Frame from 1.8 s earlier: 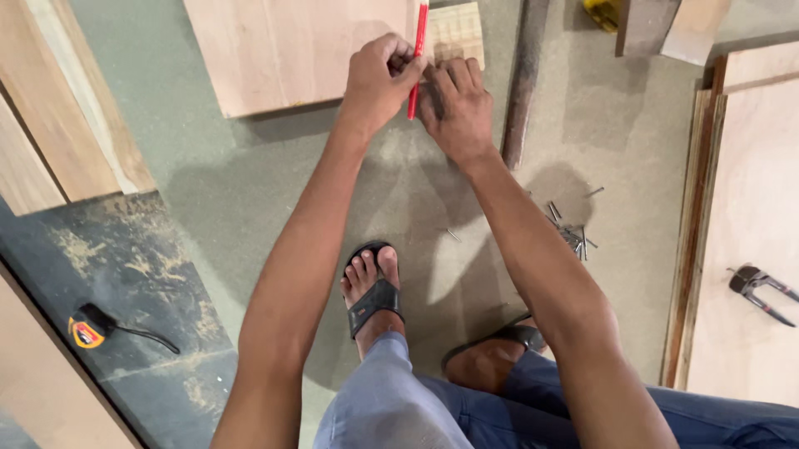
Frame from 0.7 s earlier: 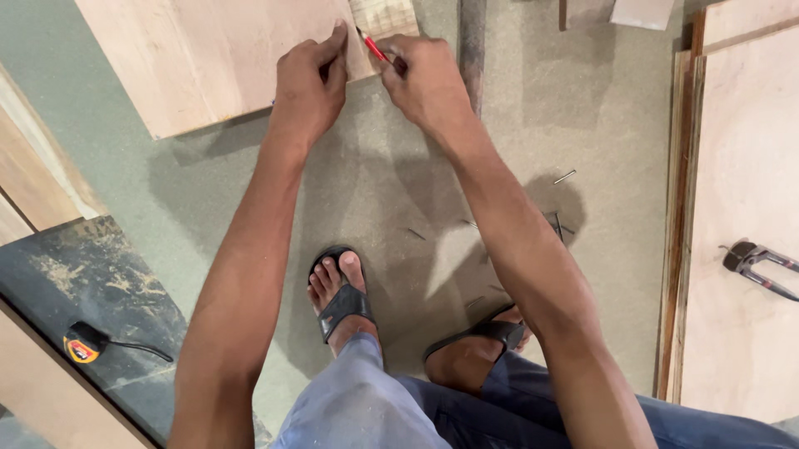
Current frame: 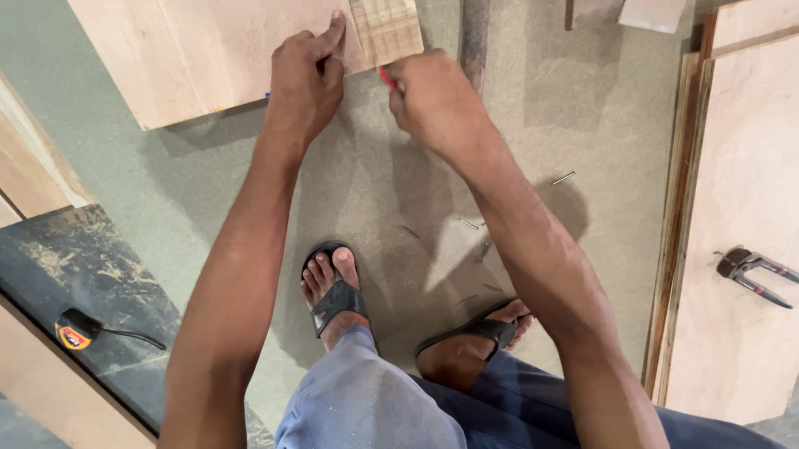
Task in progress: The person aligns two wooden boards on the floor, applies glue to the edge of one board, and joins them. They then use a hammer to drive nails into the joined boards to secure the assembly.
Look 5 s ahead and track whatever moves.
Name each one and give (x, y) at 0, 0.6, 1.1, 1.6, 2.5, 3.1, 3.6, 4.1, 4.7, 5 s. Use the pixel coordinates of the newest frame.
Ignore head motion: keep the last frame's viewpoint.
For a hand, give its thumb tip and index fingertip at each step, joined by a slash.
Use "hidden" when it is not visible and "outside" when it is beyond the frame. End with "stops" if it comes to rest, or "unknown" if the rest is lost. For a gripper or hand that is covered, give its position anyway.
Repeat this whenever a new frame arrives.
red pencil: (390, 80) (378, 76) (376, 77) (357, 4) (566, 72) stops
wide pinkish plywood panel: (210, 52) (210, 52) (210, 52) (210, 52) (224, 3) (228, 16) (214, 7) stops
narrow yellowish wooden plank: (387, 30) (387, 30) (387, 30) (387, 30) (364, 13) (318, 115) (282, 70) (235, 13) (288, 25) (288, 25)
wooden-handled hammer: (474, 45) (474, 45) (474, 45) (474, 45) (474, 45) (474, 45) (474, 45) (474, 45) (425, 134) (407, 43)
grey-brown square board: (593, 12) (593, 12) (593, 12) (593, 12) (593, 12) (593, 12) (593, 12) outside outside outside
left hand: (334, 52)/(347, 14) (330, 50)/(341, 14) (329, 50)/(337, 16) (330, 55)/(339, 13) (181, 61)/(114, 26) (81, 19)/(99, 45) (158, 77)/(157, 60) (300, 88)/(203, 23) (459, 14)/outside (422, 20)/outside
right hand: (398, 90)/(401, 89) (394, 99)/(391, 97) (390, 103)/(379, 87) (352, 21)/(362, 17) (392, 85)/outside (436, 127)/(423, 32) unknown

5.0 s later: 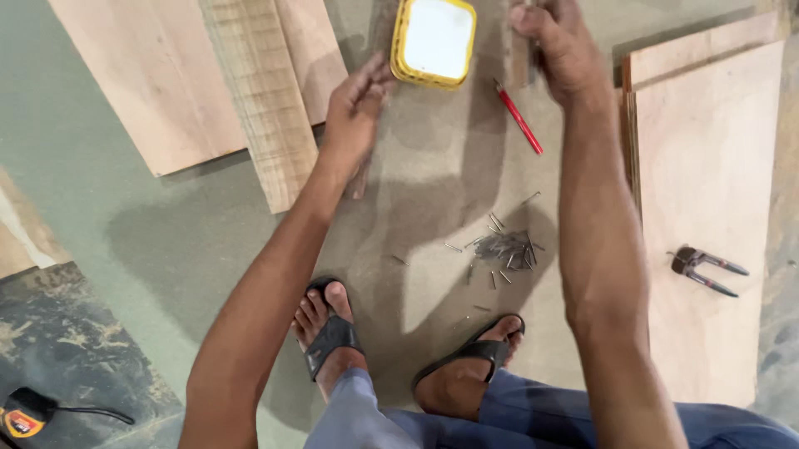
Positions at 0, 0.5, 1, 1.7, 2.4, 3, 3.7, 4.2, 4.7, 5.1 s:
wooden-handled hammer: (371, 106) (339, 101) stops
grey-brown square board: (522, 44) (548, 23) stops
left hand: (384, 88)/(387, 55) (293, 151)/(274, 114) (287, 145)/(264, 108) (216, 183)/(202, 138) (206, 185)/(187, 141) (274, 225)/(221, 167) (271, 182)/(222, 131) (265, 187)/(226, 144) (242, 189)/(230, 145) (240, 189)/(229, 147)
right hand: (514, 27)/outside (467, 87)/(493, 19) (432, 100)/(447, 45) (299, 90)/(274, 45) (232, 18)/outside (248, 66)/(201, 18) (247, 47)/(216, 4) (282, 139)/(236, 102) (308, 208)/(268, 177) (352, 119)/(346, 74)

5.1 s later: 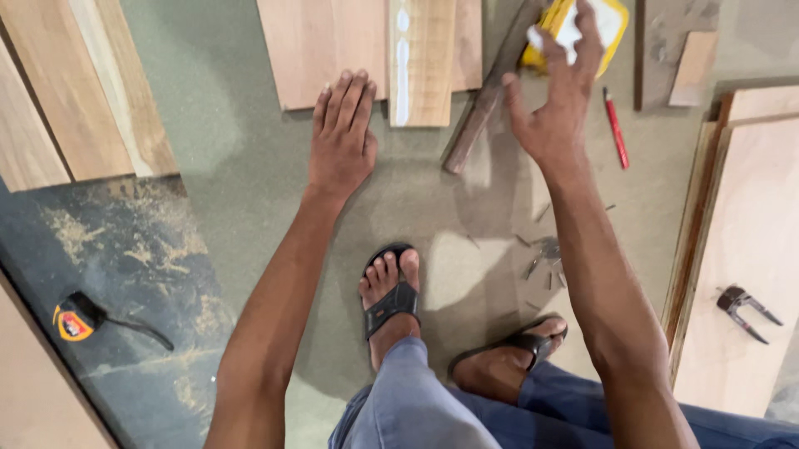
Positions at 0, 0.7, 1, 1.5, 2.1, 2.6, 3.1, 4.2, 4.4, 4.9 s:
right hand: (509, 80)/(531, 33) outside outside (445, 38)/outside (452, 119)/(441, 61) unknown

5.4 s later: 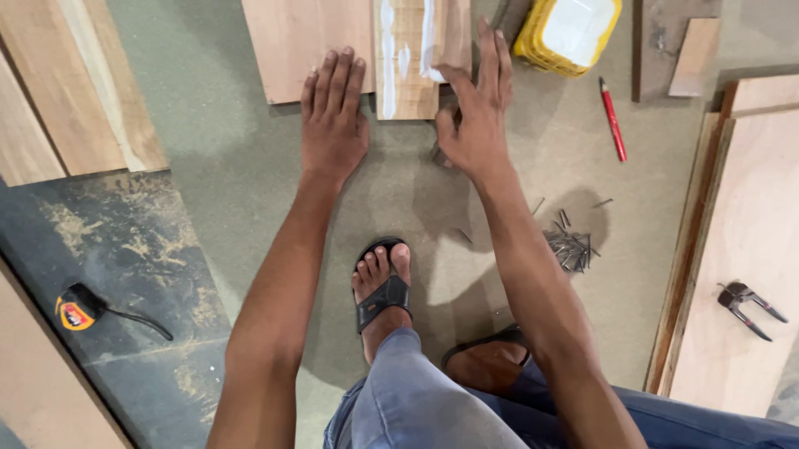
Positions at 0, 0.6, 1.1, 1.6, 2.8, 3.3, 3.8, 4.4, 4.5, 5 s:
narrow yellowish wooden plank: (406, 50) (406, 50) (406, 50) (406, 50) (406, 50) (406, 50) (406, 50) (372, 33) (358, 15) (336, 7)
left hand: (350, 109)/(359, 59) (348, 110)/(357, 60) (351, 115)/(354, 61) (353, 115)/(359, 64) (352, 117)/(358, 67) (348, 116)/(351, 62) (350, 115)/(354, 65) (320, 116)/(336, 100) (296, 109)/(321, 90) (302, 77)/(312, 46)
right hand: (456, 109)/(443, 74) (445, 132)/(430, 101) unknown

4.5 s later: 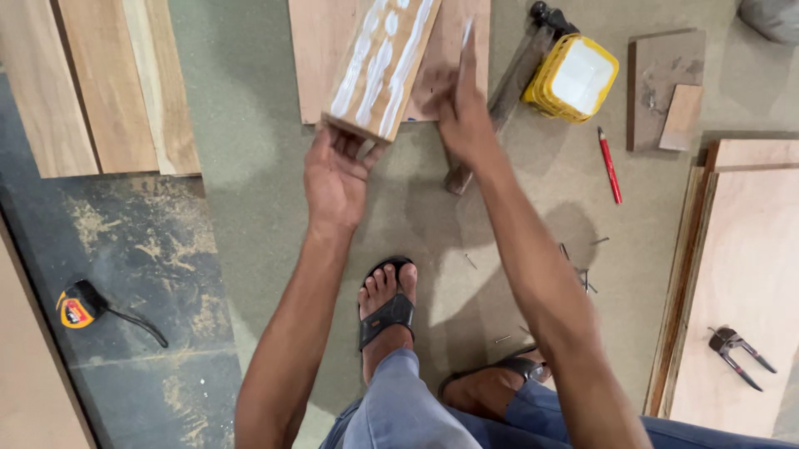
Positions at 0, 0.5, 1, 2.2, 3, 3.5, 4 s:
narrow yellowish wooden plank: (385, 56) (371, 46) (389, 26) (383, 46) (381, 73) stops
left hand: (325, 129)/(349, 115) (347, 97)/(355, 74) (347, 98)/(363, 87) (344, 100)/(360, 91) (348, 118)/(361, 107) stops
right hand: (446, 100)/(470, 35) (464, 67)/(453, 9) outside (431, 48)/(437, 6) (424, 80)/(431, 24) (440, 58)/(444, 16) (417, 71)/(436, 21)

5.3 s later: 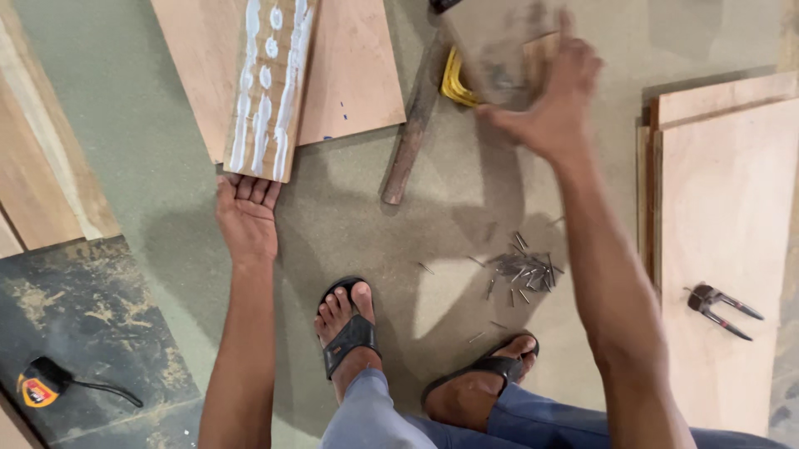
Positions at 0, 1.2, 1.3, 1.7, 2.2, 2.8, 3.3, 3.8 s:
wide pinkish plywood panel: (325, 69) (325, 69) (325, 69) (325, 69) (325, 69) (296, 90) (302, 86) (307, 90)
narrow yellowish wooden plank: (271, 75) (217, 79) (209, 89) (211, 144) (280, 189) (270, 177) stops
wooden-handled hammer: (418, 110) (430, 58) (432, 29) (490, 62) stops
grey-brown square board: (502, 47) (484, 40) stops
small thin plywood scrap: (541, 60) (622, 39) (622, 39) (622, 39) (622, 39) hidden hidden hidden
left hand: (219, 181)/(244, 164) (205, 207)/(230, 188) (196, 224)/(221, 205) (160, 265)/(185, 246) (178, 198)/(188, 209) (161, 121)/(145, 101) (234, 238)/(181, 168) (225, 202)/(176, 131)
right hand: (487, 113)/(562, 18) (424, 91)/(466, 24) (435, 61)/outside (328, 48)/(320, 4) (429, 142)/(444, 117) (373, 18)/(373, 24) (355, 7)/(358, 9) (361, 6)/(386, 12)

